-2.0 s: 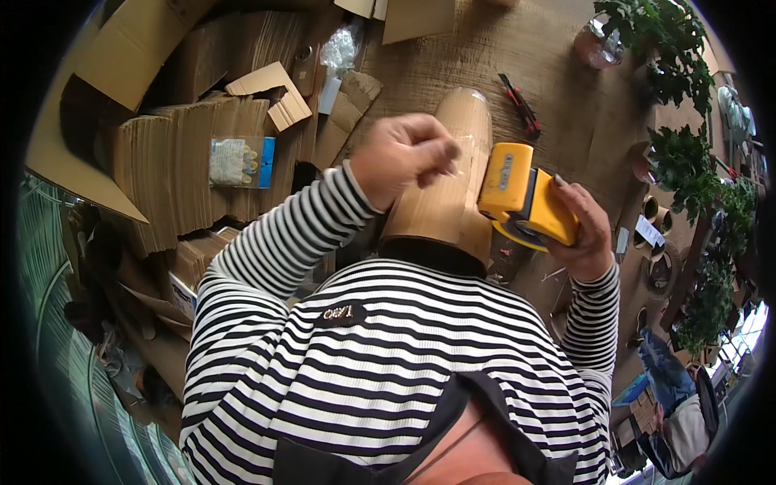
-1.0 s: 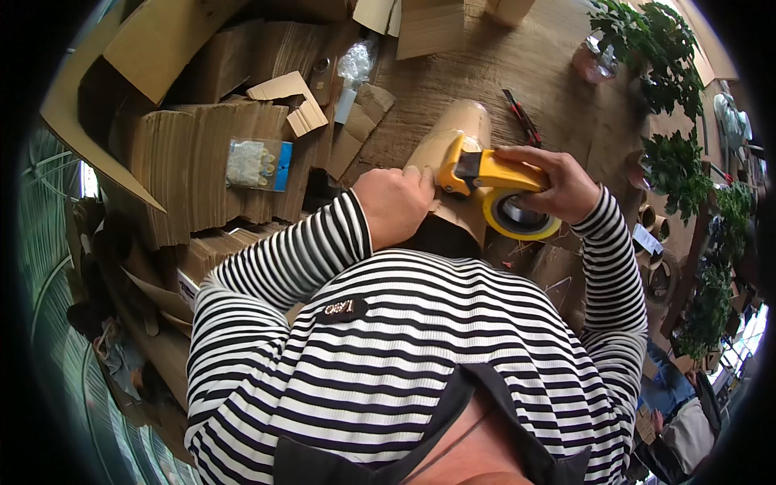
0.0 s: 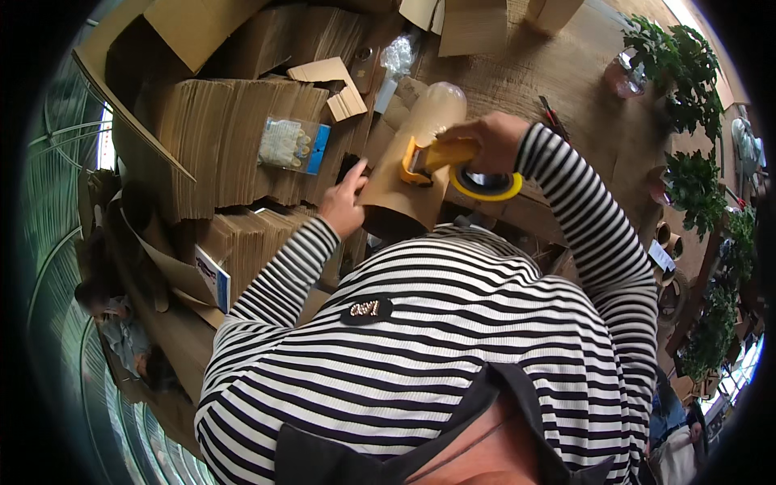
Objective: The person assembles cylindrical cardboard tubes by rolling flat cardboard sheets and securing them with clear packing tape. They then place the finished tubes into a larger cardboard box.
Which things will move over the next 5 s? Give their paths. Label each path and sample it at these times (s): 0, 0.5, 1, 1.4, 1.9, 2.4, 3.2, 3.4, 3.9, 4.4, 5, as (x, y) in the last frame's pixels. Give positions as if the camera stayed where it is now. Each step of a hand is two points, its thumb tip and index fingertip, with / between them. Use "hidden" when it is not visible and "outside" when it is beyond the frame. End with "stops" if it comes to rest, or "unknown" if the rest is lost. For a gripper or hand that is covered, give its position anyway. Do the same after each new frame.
wide taped cardboard tube: (412, 158) (387, 160) (375, 152) (355, 57) outside (457, 1) (440, 8) (446, 3) (523, 4) (610, 44) (619, 43)
yellow tape dispenser: (461, 164) (436, 175) (487, 194) (551, 212) (570, 201) (574, 208) (587, 205) stops
left hand: (367, 199)/(367, 168) (351, 199)/(359, 167) (342, 179)/(351, 152) (338, 64)/(327, 36) outside (431, 88)/(416, 68) (415, 46)/(398, 44) (409, 53)/(394, 42) (475, 74)/(468, 56) (558, 77)/(560, 50) (555, 69)/(556, 57)
right hand: (469, 169)/(447, 139) (457, 182)/(432, 155) (495, 195)/(488, 175) (555, 210)/(568, 197) (570, 204)/(580, 192) (577, 215)/(585, 199) (429, 41)/(443, 52) (421, 41)/(443, 38) (490, 66)/(534, 51) (574, 76)/(615, 81) (587, 81)/(617, 83)

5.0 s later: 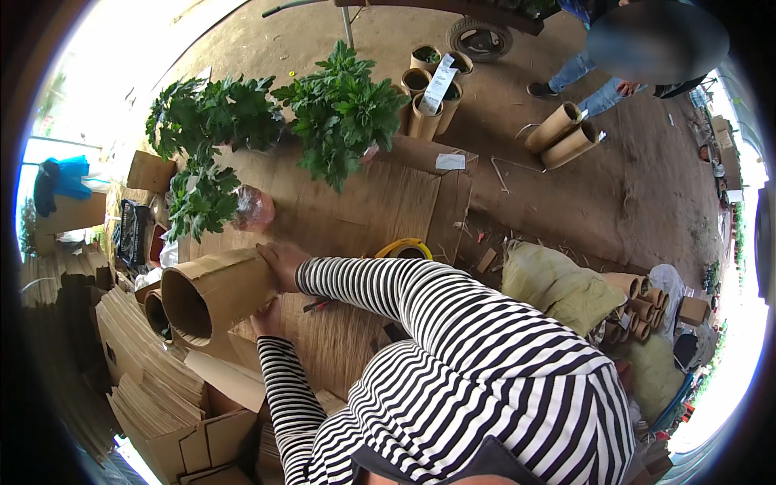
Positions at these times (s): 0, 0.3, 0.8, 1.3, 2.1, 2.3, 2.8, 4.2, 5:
wide taped cardboard tube: (221, 291) (224, 290) (238, 277) stops
cardboard tube with plant inside: (158, 313) (158, 313) (158, 313) (158, 313) (158, 313) (158, 313) (158, 313) (158, 313) (194, 323)
long corrugated cardboard sheet: (228, 358) (219, 362) (204, 370) (217, 364) (230, 353) (225, 353) (208, 355) (212, 360) (278, 381)
left hand: (273, 297)/(261, 291) (268, 310)/(272, 300) (273, 352)/(264, 350) (276, 331)/(269, 325) (366, 320)/(363, 314) (363, 318)/(359, 313) (356, 317)/(354, 314) (264, 366)/(265, 361) (386, 390)/(386, 386)
right hand: (274, 290)/(261, 246) (300, 290)/(300, 279) (409, 285)/(395, 272) (415, 298)/(409, 286) (649, 268)/(648, 270) (696, 313)/(692, 315) (534, 304)/(543, 287) (468, 303)/(460, 281) (190, 310)/(188, 305)

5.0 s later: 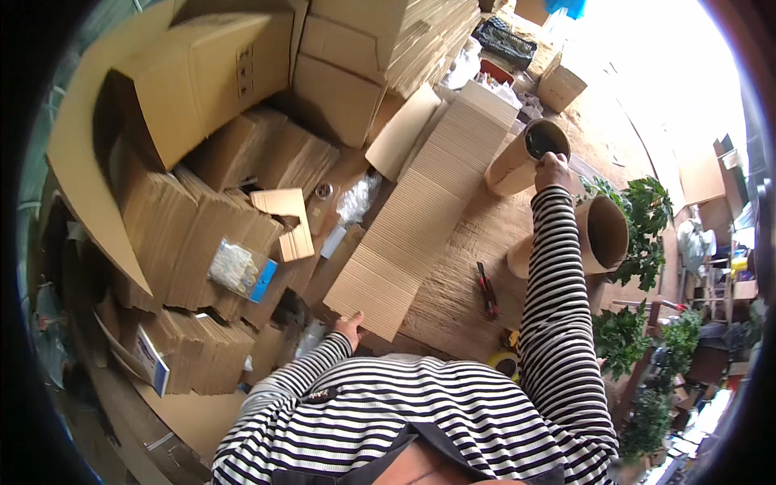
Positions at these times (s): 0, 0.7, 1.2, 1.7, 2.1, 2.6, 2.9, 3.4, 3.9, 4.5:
cardboard tube with plant inside: (525, 158) (477, 310) (395, 333) (407, 319) (416, 309) (414, 311) (408, 313) (404, 317) (404, 317) (411, 311)
long corrugated cardboard sheet: (422, 209) (417, 224) (410, 223) (403, 237) (403, 237) (403, 237) (403, 237) (402, 236) (401, 234) (405, 225)
left hand: (360, 310)/(359, 308) (373, 307)/(370, 304) (374, 318)/(369, 318) (397, 356)/(398, 357) (448, 343)/(455, 342) (448, 345)/(454, 337) (431, 344)/(431, 338) (380, 332)/(384, 328) (387, 333)/(384, 323) (391, 332)/(390, 324)
right hand: (540, 162)/(542, 161) (524, 320)/(528, 315) (383, 316)/(373, 294) (412, 344)/(425, 293) (432, 335)/(430, 288) (428, 341)/(428, 291) (428, 340)/(429, 291) (423, 341)/(423, 293) (413, 338)/(412, 296) (398, 313)/(401, 287)

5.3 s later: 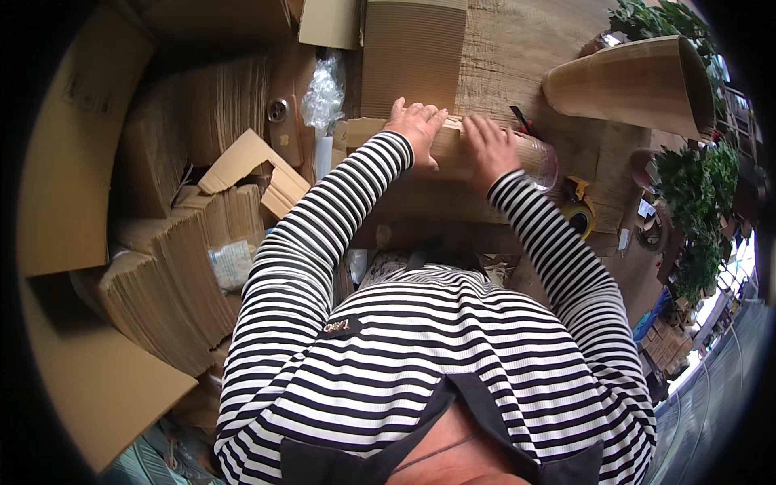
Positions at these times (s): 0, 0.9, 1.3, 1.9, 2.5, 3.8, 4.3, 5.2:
cardboard tube with plant inside: (451, 150) (476, 112) (471, 140) (461, 218) (460, 190) (443, 204) (452, 195) (454, 194)
long corrugated cardboard sheet: (412, 55) (421, 10) (414, 28) (421, 109) (413, 90) (434, 85) stops
red and black utility knife: (524, 121) (524, 121) (524, 121) (524, 121) (524, 121) (384, 160) (511, 161) (533, 150)
left hand: (433, 166)/(442, 111) (437, 114)/(451, 77) (438, 149)/(448, 109) (436, 232)/(443, 187) (440, 209)/(442, 152) (452, 225)/(453, 174) (452, 217)/(450, 173) (452, 218)/(449, 172)
right hand: (464, 167)/(466, 118) (536, 140)/(550, 133) (531, 176)/(539, 143) (478, 247)/(481, 210) (466, 209)/(451, 152) (405, 157)/(380, 150) (534, 155)/(505, 144) (458, 218)/(459, 161)

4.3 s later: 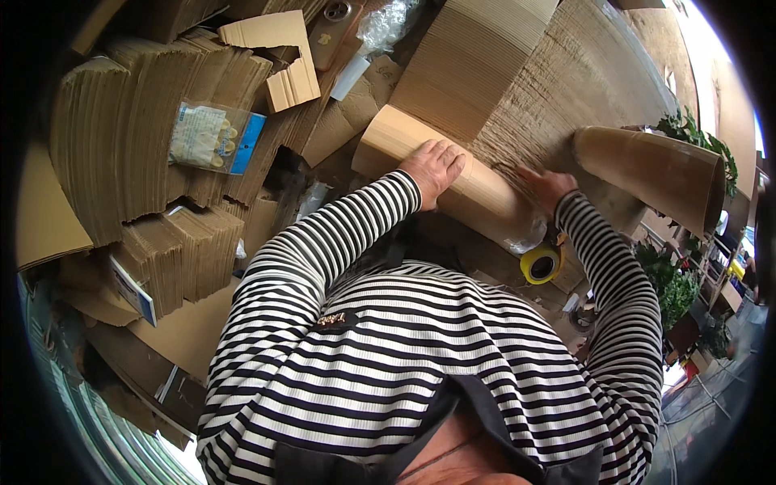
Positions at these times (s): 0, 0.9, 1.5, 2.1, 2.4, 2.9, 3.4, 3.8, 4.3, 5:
yellow tape dispenser: (541, 261) (541, 261) (541, 261) (541, 261) (541, 261) (541, 261) (536, 240) (555, 260) (451, 224) (452, 221)
cardboard tube with plant inside: (451, 178) (453, 178) (447, 193) (443, 200) (439, 204) (443, 205) (437, 213) (433, 218) (427, 212) (420, 218)
red and black utility knife: (515, 179) (543, 185) stops
left hand: (438, 199)/(461, 157) (438, 201)/(459, 155) (442, 146)/(444, 138) (440, 155)/(442, 151) (433, 163)/(435, 161) (390, 197)/(426, 169) (395, 214)/(427, 187) (399, 226)/(429, 198) (406, 239)/(434, 210) (409, 236)/(441, 206)
right hand: (539, 185)/(517, 162) (446, 202)/(473, 152) (434, 216)/(456, 166) (430, 218)/(448, 178) (428, 215)/(436, 187) (420, 206)/(425, 187) (543, 249)/(560, 253) (556, 276)/(572, 258) (459, 227)/(477, 199) (448, 211)/(468, 196)

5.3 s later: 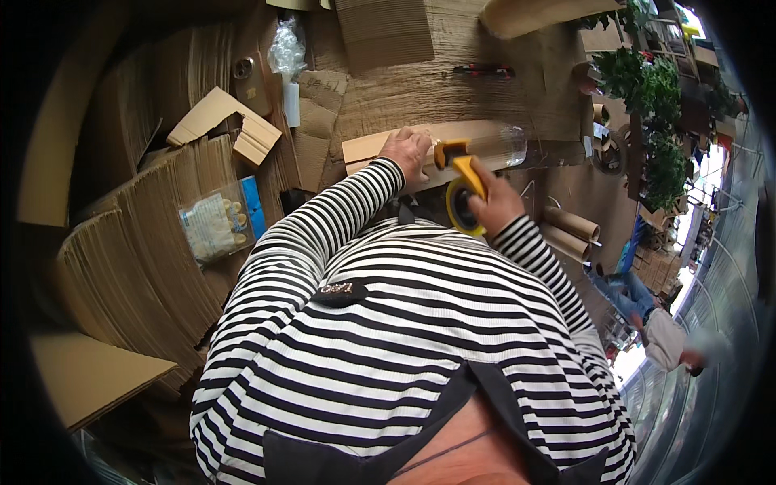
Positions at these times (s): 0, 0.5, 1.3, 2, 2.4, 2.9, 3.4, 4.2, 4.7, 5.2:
yellow tape dispenser: (463, 188) (449, 183) (433, 177) (429, 124) (436, 154) (431, 134) (440, 143) (431, 141) (406, 127) (430, 157)
cardboard tube with plant inside: (433, 155) (432, 156) (409, 126) (405, 97) (412, 105) (408, 91) (410, 116) (398, 100) (391, 123) (384, 120)
left hand: (426, 177)/(427, 142) (422, 179)/(432, 122) (385, 122)/(385, 102) (319, 102)/(316, 106) (324, 100)/(325, 103) (313, 72)/(315, 83) (341, 133)/(335, 142) (306, 104)/(313, 106) (329, 166)/(334, 164) (314, 155)/(323, 156)
right hand: (470, 195)/(471, 156) (453, 215)/(463, 175) (432, 215)/(441, 179) (419, 155)/(436, 118) (430, 189)/(444, 150) (428, 168)/(439, 130) (443, 175)/(449, 136) (437, 173)/(439, 137) (423, 159)/(417, 122) (448, 182)/(439, 153)

